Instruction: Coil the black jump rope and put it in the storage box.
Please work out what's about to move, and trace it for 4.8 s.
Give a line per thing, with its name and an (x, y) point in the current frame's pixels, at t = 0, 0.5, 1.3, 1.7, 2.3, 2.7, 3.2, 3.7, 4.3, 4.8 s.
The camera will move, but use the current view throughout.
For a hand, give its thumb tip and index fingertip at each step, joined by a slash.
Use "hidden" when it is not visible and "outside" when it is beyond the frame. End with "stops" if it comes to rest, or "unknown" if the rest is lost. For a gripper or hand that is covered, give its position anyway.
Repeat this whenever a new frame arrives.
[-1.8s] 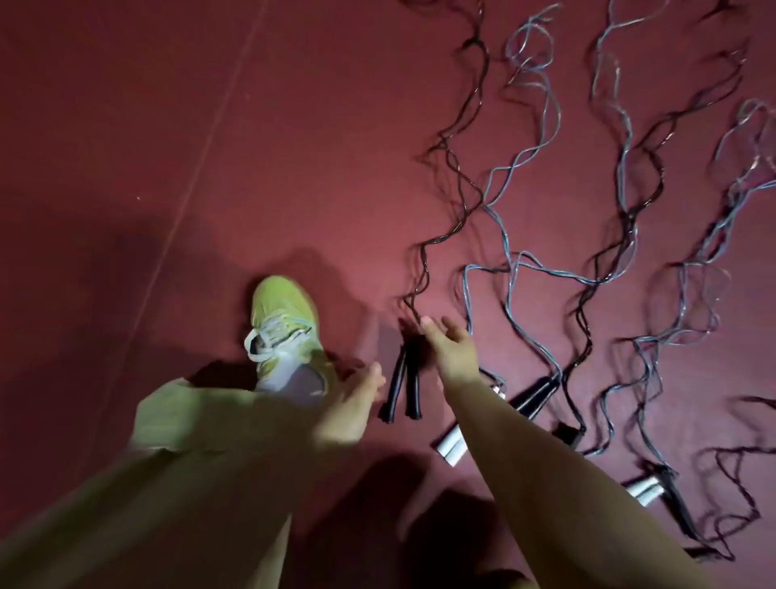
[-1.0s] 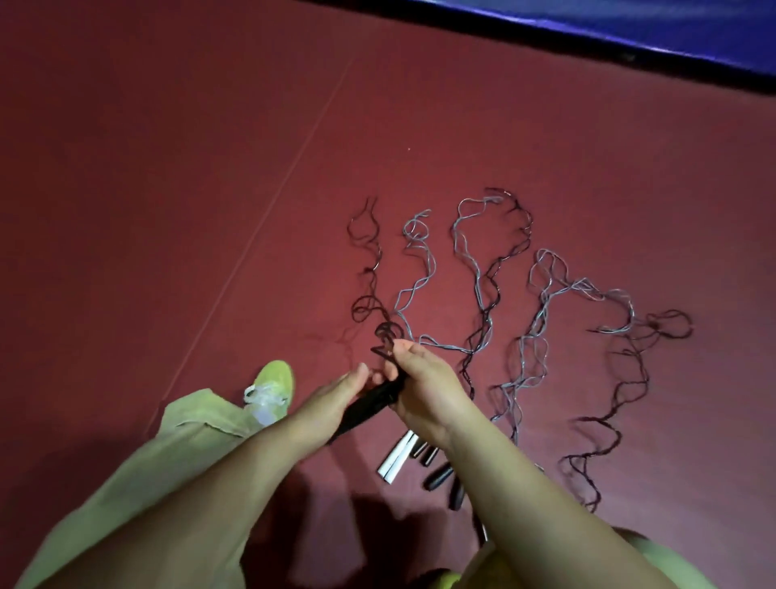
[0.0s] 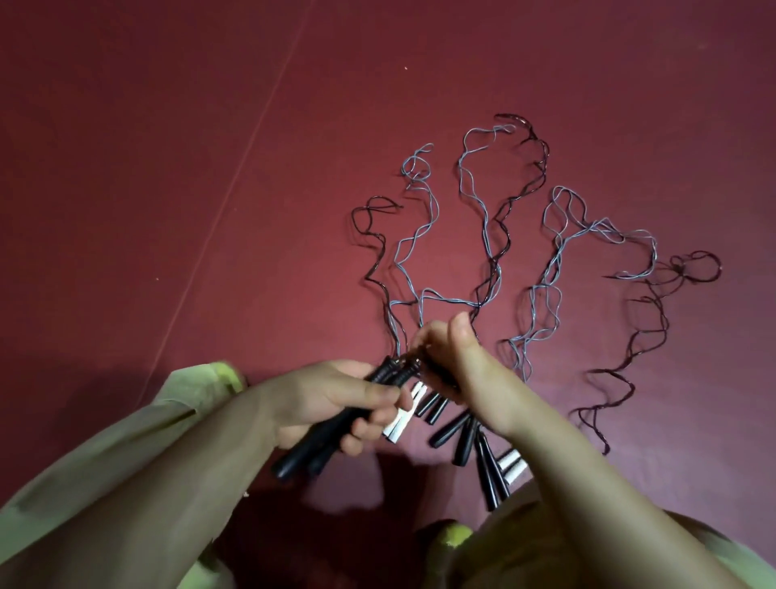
black jump rope: (388, 373) (347, 334) (371, 366) (356, 339) (388, 382) (372, 347) (379, 345) (366, 331) (399, 413) (372, 349)
left hand: (409, 409)/(411, 410) (373, 377)/(388, 345) (388, 408)/(411, 380) (370, 387)/(400, 341) (420, 426)/(422, 409) (385, 368)/(400, 373) (418, 358)/(397, 343) (382, 344)/(379, 335) (415, 450)/(392, 442) (402, 377)/(400, 377)
right hand: (453, 313)/(406, 363) (387, 380)/(390, 422) (408, 349)/(389, 390) (374, 391)/(397, 408) (391, 330)/(394, 368) (402, 328)/(385, 361) (401, 327)/(396, 370) (402, 379)/(416, 384) (366, 390)/(390, 376) (403, 303)/(361, 330)

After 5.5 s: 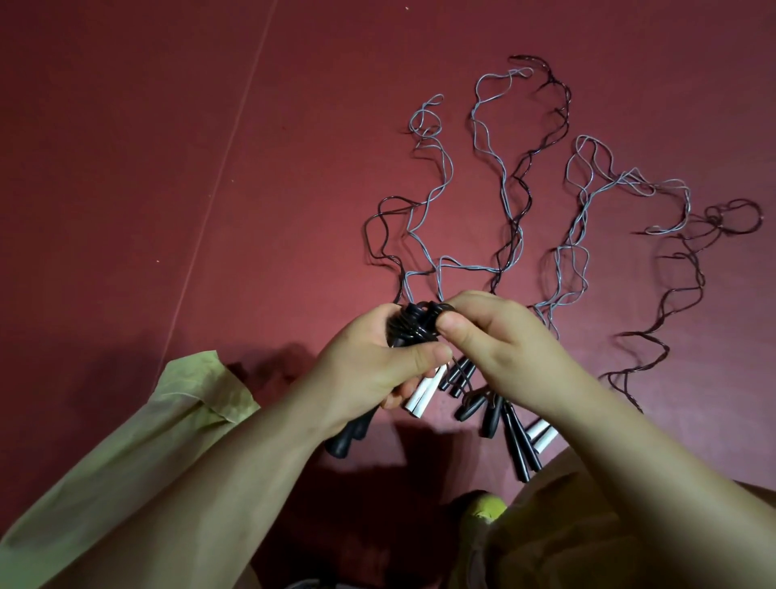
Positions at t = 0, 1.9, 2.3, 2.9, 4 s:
black jump rope: (416, 325) (433, 341) (437, 342) (451, 328) (476, 303)
left hand: (451, 351)/(435, 331) (434, 350)/(441, 403) (416, 329)/(431, 400) (439, 331)/(399, 359) (457, 301)/(468, 370)
right hand: (434, 312)/(443, 344) (435, 318)/(443, 365) (449, 318)/(449, 376) (463, 307)/(422, 369) (493, 286)/(486, 350)

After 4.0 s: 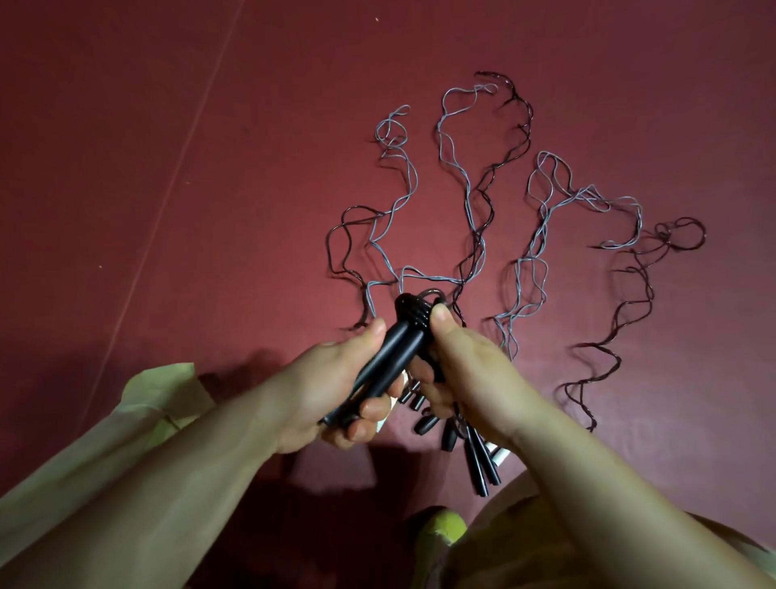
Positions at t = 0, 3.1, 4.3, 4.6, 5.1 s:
black jump rope: (411, 321) hidden (407, 335) (404, 353) (418, 343)

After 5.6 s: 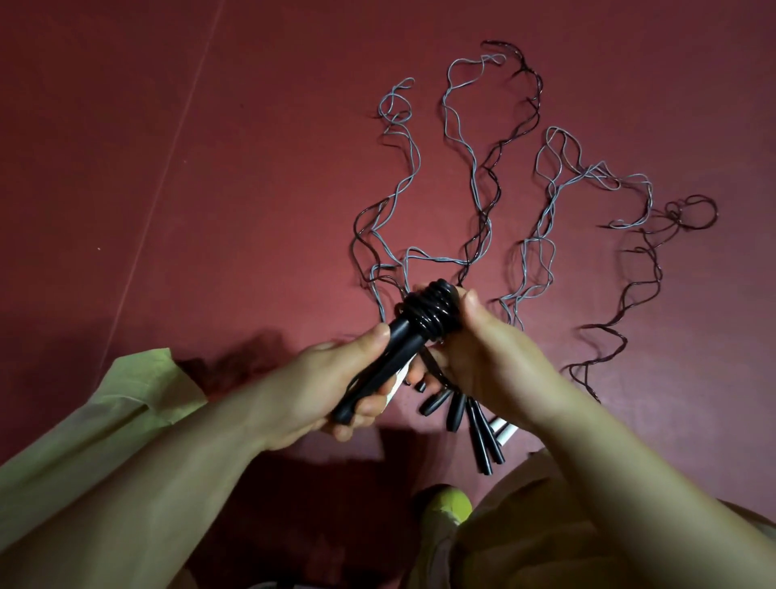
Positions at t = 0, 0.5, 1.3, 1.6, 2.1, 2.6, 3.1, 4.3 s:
black jump rope: (424, 316) (413, 324) (406, 316) (436, 318) (492, 282) (445, 299) (454, 310) (460, 295)
left hand: (408, 318)/(407, 397) (397, 326)/(406, 388) (373, 317)/(361, 349) (417, 343)/(383, 332) (439, 275)/(503, 377) (409, 310)/(430, 363) (438, 333)/(411, 334) (420, 296)/(438, 357)
right hand: (443, 281)/(398, 301) (421, 324)/(386, 344) (421, 286)/(382, 371) (437, 293)/(427, 366) (493, 286)/(462, 312) (462, 297)/(454, 362) (468, 292)/(426, 351) (475, 281)/(440, 347)

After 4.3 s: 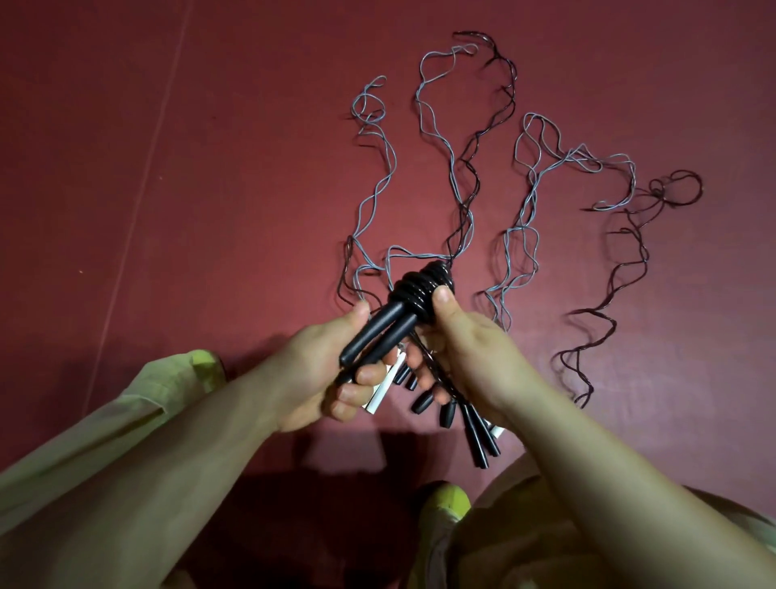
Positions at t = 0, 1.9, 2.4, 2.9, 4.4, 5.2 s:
black jump rope: (415, 295) (409, 325) (401, 322) (410, 315) (391, 307) (385, 277)
right hand: (427, 280)/(400, 349) (407, 312)/(396, 344) (403, 313)/(418, 394) (412, 307)/(393, 354) (392, 288)/(396, 372) (390, 257)/(397, 336)

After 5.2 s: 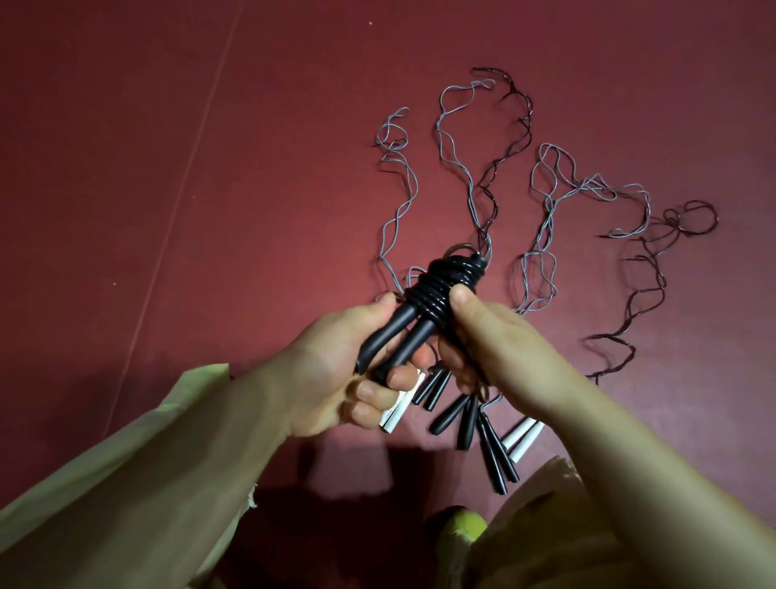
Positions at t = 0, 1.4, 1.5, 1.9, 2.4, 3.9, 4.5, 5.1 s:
black jump rope: (434, 295) (428, 310) (428, 311) (418, 332) (436, 320) hidden hidden hidden

